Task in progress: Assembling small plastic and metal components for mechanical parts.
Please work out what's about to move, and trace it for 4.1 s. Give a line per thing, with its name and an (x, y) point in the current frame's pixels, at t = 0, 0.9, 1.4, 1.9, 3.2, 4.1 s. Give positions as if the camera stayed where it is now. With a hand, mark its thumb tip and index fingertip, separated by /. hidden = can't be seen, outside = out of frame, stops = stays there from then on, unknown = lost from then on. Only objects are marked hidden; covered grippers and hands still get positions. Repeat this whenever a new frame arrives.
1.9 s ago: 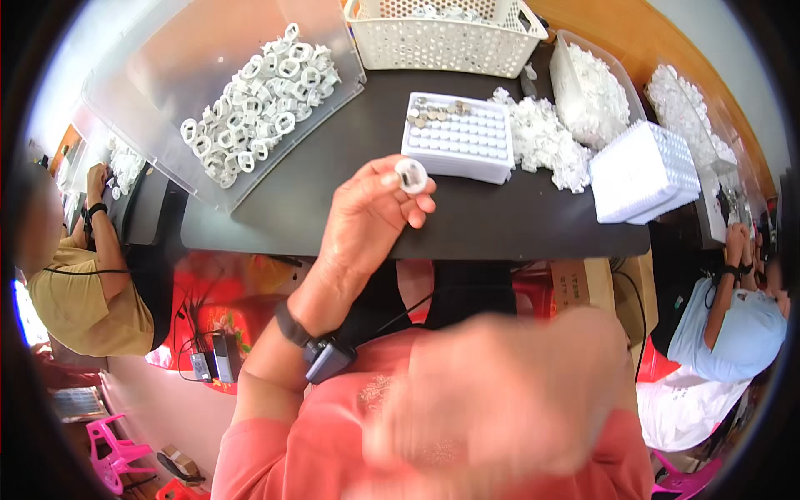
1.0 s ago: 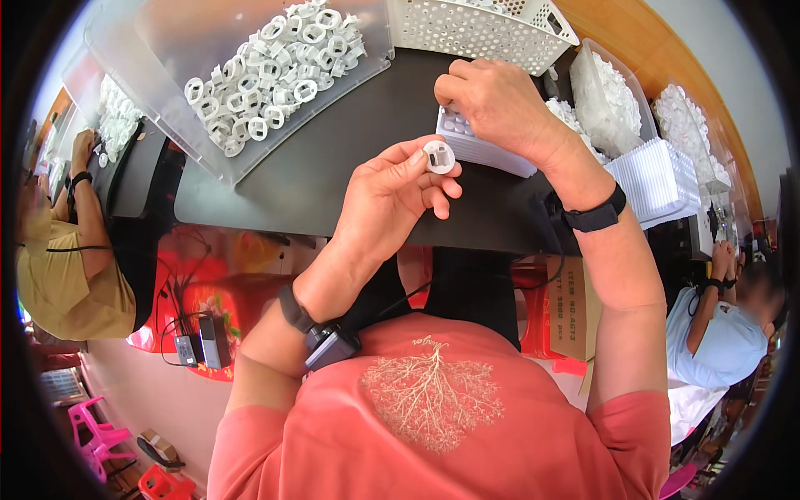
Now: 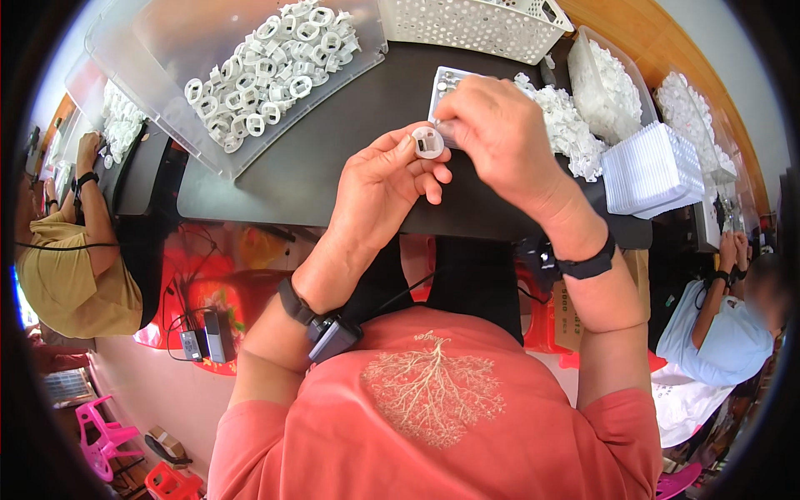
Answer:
left hand: (406, 134)/(434, 129) (415, 138)/(437, 137) (422, 144)/(442, 143) (418, 142)/(440, 137) (407, 135)/(432, 132) (414, 141)/(437, 142)
right hand: (449, 131)/(453, 122) (456, 146)/(457, 155) (444, 155)/(448, 153) (445, 150)/(453, 150) (449, 143)/(448, 146) (442, 156)/(452, 161)

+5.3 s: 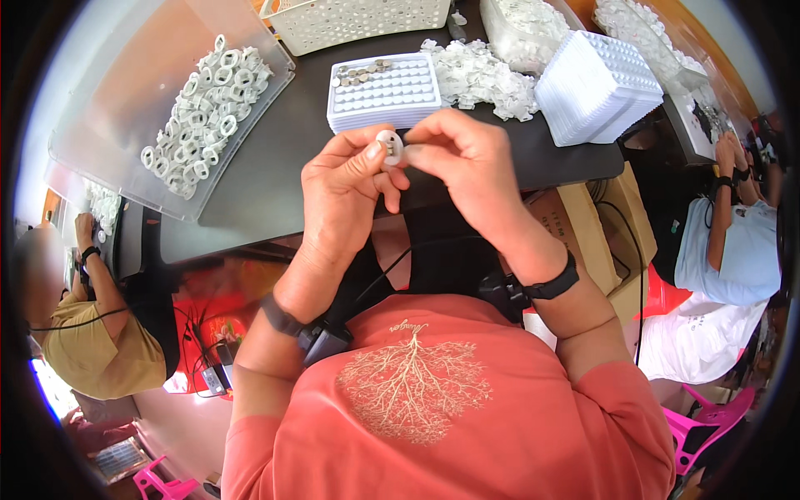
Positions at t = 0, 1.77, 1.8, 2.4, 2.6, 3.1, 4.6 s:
round white plastic housing: (389, 147) (256, 166) (253, 169) (341, 155) (352, 142) (367, 148) (367, 148)
pile of small white plastic covers: (481, 77) (457, 70) (457, 71) (424, 76) stops
small silver button cells: (389, 150) (256, 167) (253, 171) (341, 156) (352, 144) (368, 148) hidden
small white plastic cover: hidden hidden hidden (441, 142) (439, 141) hidden (367, 147)
left hand: (374, 141)/(389, 131) (245, 161)/(261, 148) (243, 165)/(258, 151) (321, 142)/(344, 137) (330, 127)/(353, 128) (338, 135)/(369, 135) (346, 141)/(368, 133)
right hand: (413, 147)/(421, 146) (477, 87)/(495, 68) (478, 91)/(496, 71) (457, 107)/(457, 107) (450, 137)/(449, 139) (444, 176)/(448, 167) (370, 144)/(381, 143)

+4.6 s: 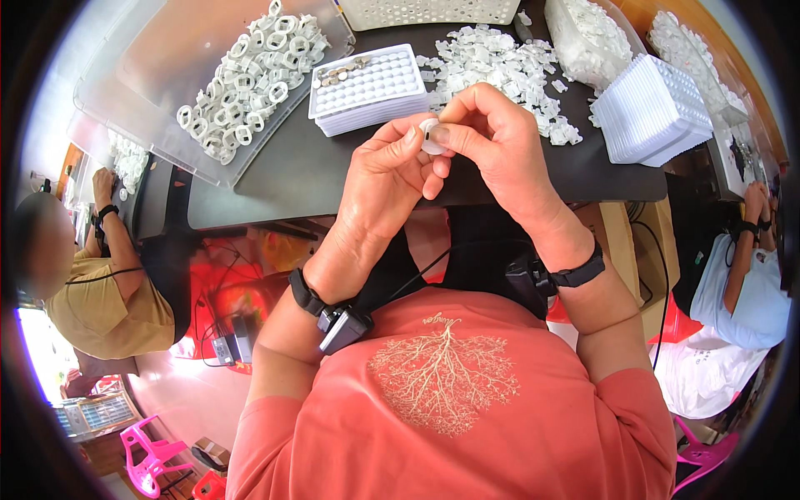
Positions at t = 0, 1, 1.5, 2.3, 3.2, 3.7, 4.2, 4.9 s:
round white plastic housing: hidden hidden hidden hidden (263, 98) (395, 100) (412, 122) (417, 135)
left hand: (412, 125)/(433, 121) (266, 115)/(262, 110) (296, 107)/(289, 104) (271, 98)/(270, 96) (260, 75)/(262, 85) (372, 99)/(384, 98) (417, 144)/(401, 115) (390, 134)/(426, 137)
right hand: (438, 133)/(449, 133) outside unknown

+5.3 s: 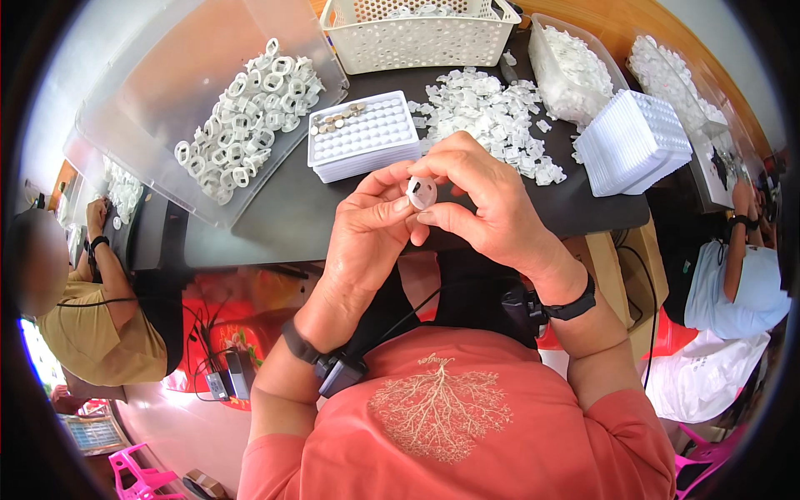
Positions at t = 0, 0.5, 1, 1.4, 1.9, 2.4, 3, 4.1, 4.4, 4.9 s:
round white plastic housing: (421, 192) (400, 191) (376, 189) (376, 184) (363, 170) (372, 161) (378, 174) (382, 192) (384, 193) (372, 190)
small silver button cells: hidden hidden hidden hidden (368, 232) (364, 244) (398, 176) (383, 191) (384, 192) (373, 192)
left hand: (401, 189)/(417, 177) (375, 187)/(393, 180) (356, 188)/(370, 185) (355, 184)/(372, 178) (346, 176)/(355, 160) (352, 168)/(361, 150) (352, 172)/(367, 161) (368, 194)/(377, 180) (369, 190)/(381, 179) (349, 185)/(371, 179)
right hand: (428, 209)/(422, 177) (417, 206)/(384, 178) (355, 119)/(351, 122) (360, 115)/(356, 115) (379, 231)/(379, 234) (373, 249)/(373, 239) (409, 184)/(403, 168) (379, 185)/(390, 183) (382, 188)/(387, 184) (324, 117)/(325, 114)

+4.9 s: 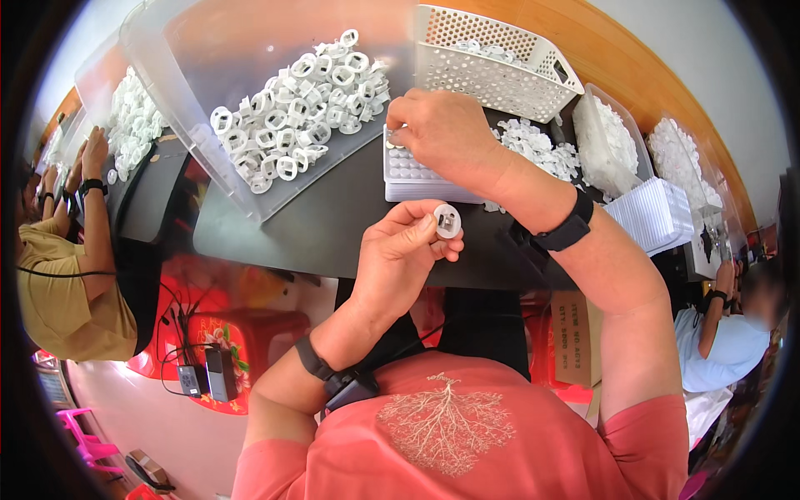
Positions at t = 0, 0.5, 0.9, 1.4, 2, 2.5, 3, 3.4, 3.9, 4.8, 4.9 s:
round white plastic housing: (446, 221) (450, 222) (443, 218) (442, 218) (441, 218) (446, 222) (471, 231) (488, 239) (500, 247) stops
small silver button cells: (446, 224) (450, 225) (443, 221) (442, 220) (439, 220) (442, 223) (467, 233) (488, 241) (490, 242) stops
small silver button cell: hidden hidden (455, 199) (449, 222) (443, 217) (452, 224) (473, 231) (489, 237) (491, 239) stops
left hand: (427, 212)/(443, 210) (430, 216)/(448, 212) (426, 213)/(445, 209) (430, 211)/(441, 204) (430, 212)/(440, 205) (434, 216)/(442, 209) (462, 228)/(467, 218) (481, 235)/(482, 221) (494, 260)/(497, 233) (488, 247)/(491, 230) (489, 246)/(489, 228)
right hand: (402, 132)/(401, 130) (403, 139)/(398, 138) (465, 201)/(471, 202) (460, 224)/(462, 224) (450, 219)/(457, 218) (458, 227)/(463, 223) (479, 224)/(484, 219) (545, 223)/(545, 218) (523, 254)/(526, 248) (562, 245)/(561, 246) (548, 255)/(547, 256)

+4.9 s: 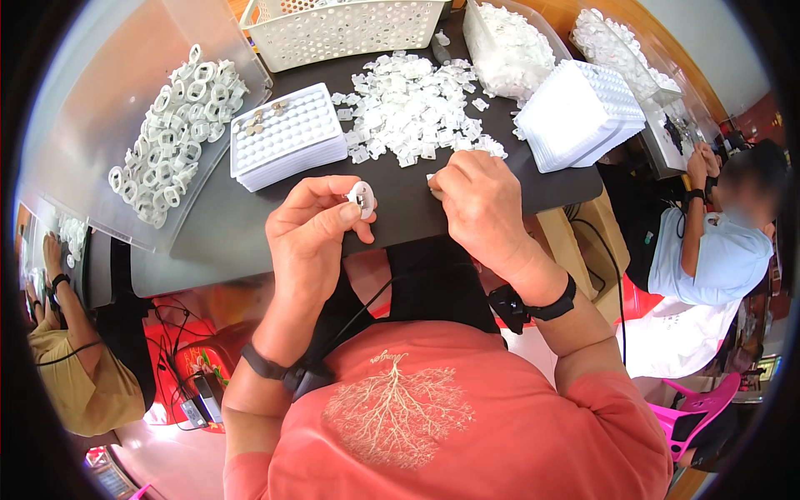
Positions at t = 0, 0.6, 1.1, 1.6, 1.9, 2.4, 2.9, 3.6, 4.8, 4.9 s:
round white plastic housing: (362, 200) (351, 196) (343, 186) (340, 187) (343, 191) (349, 195) hidden hidden hidden hidden
small silver button cells: (361, 201) (351, 198) (343, 190) hidden hidden hidden hidden hidden hidden hidden
small silver button cell: (362, 197) (351, 193) (343, 186) hidden hidden hidden hidden hidden hidden hidden
small white plastic cover: (431, 179) (436, 186) (349, 175) (342, 186) (345, 191) (350, 194) hidden hidden hidden hidden
left hand: (351, 205)/(355, 184) (335, 198)/(345, 180) (322, 188)/(341, 173) (322, 188)/(340, 170) (324, 190)/(344, 174) (334, 195)/(347, 180) (257, 179)/(267, 150) (202, 187)/(207, 171) (260, 183)/(285, 171) (264, 186)/(289, 174)
right hand: (451, 190)/(448, 193) (444, 182)/(441, 182) (354, 174)/(351, 167) (348, 181)/(347, 177) (347, 186)/(356, 189) (349, 187)/(352, 172) outside (227, 100)/(224, 98) (284, 111)/(288, 108) (266, 112)/(265, 110)

